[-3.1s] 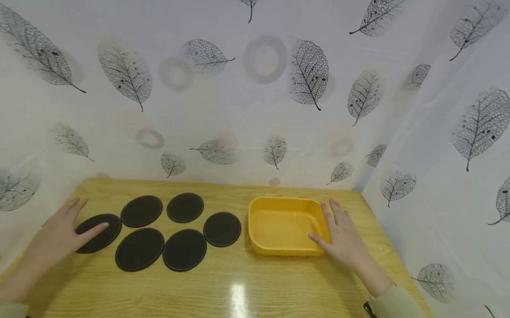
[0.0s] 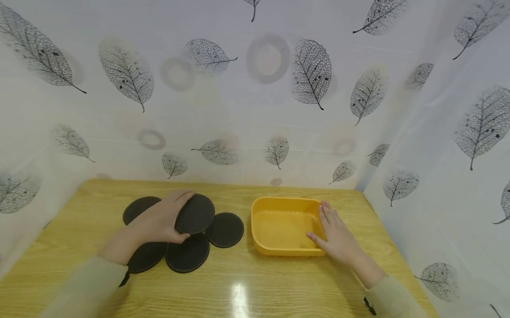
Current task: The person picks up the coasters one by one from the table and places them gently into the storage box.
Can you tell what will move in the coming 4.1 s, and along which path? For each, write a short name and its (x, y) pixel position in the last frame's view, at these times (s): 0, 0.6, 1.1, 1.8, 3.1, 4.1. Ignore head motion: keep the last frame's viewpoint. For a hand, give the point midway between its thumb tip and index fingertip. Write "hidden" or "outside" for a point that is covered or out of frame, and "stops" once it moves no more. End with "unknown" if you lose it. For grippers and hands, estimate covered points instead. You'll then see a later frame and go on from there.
round black coaster: (194, 215) (255, 216) (282, 226) (278, 232) stops
left hand: (191, 213) (252, 215) (280, 224) (281, 230) (209, 199) (154, 207)

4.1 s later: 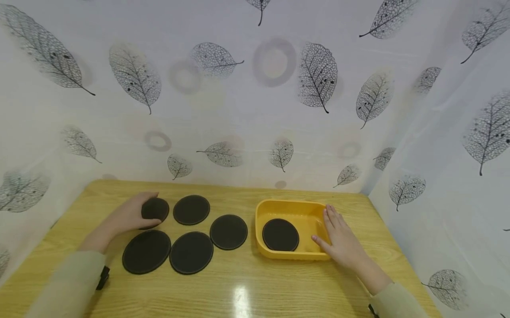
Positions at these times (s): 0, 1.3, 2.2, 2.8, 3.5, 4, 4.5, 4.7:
round black coaster: (149, 213) (150, 213) (171, 205) (218, 200) (274, 215) (288, 228) (281, 234) (281, 234)
left hand: (159, 208) (151, 213) (171, 205) (218, 199) (275, 214) (289, 227) (286, 233) (287, 232)

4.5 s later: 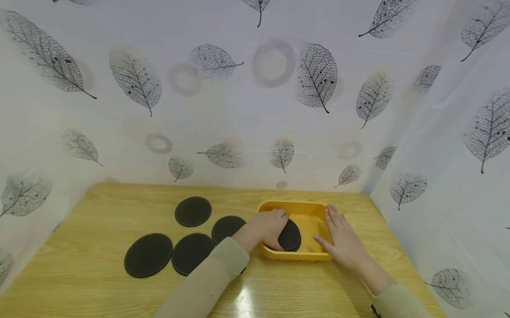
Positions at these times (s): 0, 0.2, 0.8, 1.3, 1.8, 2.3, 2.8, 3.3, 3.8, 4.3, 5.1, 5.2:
round black coaster: (193, 211) (193, 211) (193, 211) (193, 211) (193, 211) (193, 211) (193, 211) (194, 210) (194, 211) (194, 210) (225, 205) (233, 205)
left hand: (288, 233) (288, 232) (280, 214) (244, 199) (212, 200) (196, 208) (192, 212) (192, 210) (192, 210) (192, 209) (221, 203) (230, 203)

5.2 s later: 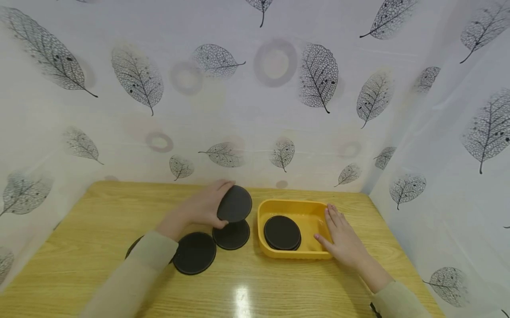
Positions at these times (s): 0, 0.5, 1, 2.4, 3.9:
round black coaster: (234, 204) (272, 213) (288, 227) (285, 233) (285, 233)
left hand: (231, 203) (269, 211) (287, 224) (281, 225) (231, 230)

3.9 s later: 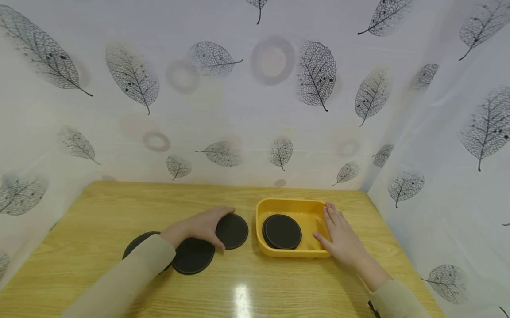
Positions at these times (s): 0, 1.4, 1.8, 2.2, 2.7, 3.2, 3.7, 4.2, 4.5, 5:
round black coaster: (230, 231) (229, 229) (229, 225) (239, 215) (277, 219) (288, 230) (284, 232) stops
left hand: (230, 229) (229, 228) (229, 223) (238, 214) (276, 217) (289, 227) (288, 231) (284, 227) (274, 223) (243, 235)

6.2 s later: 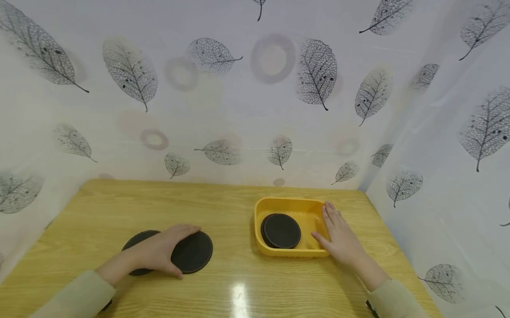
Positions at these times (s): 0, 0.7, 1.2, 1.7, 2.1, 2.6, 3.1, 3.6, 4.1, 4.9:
round black coaster: (191, 252) (191, 252) (197, 251) (213, 240) (227, 227) (258, 220) (282, 223) (285, 231) (283, 232) (281, 232)
left hand: (193, 251) (192, 251) (198, 249) (213, 238) (227, 226) (259, 219) (282, 222) (286, 229) (286, 231) (276, 223)

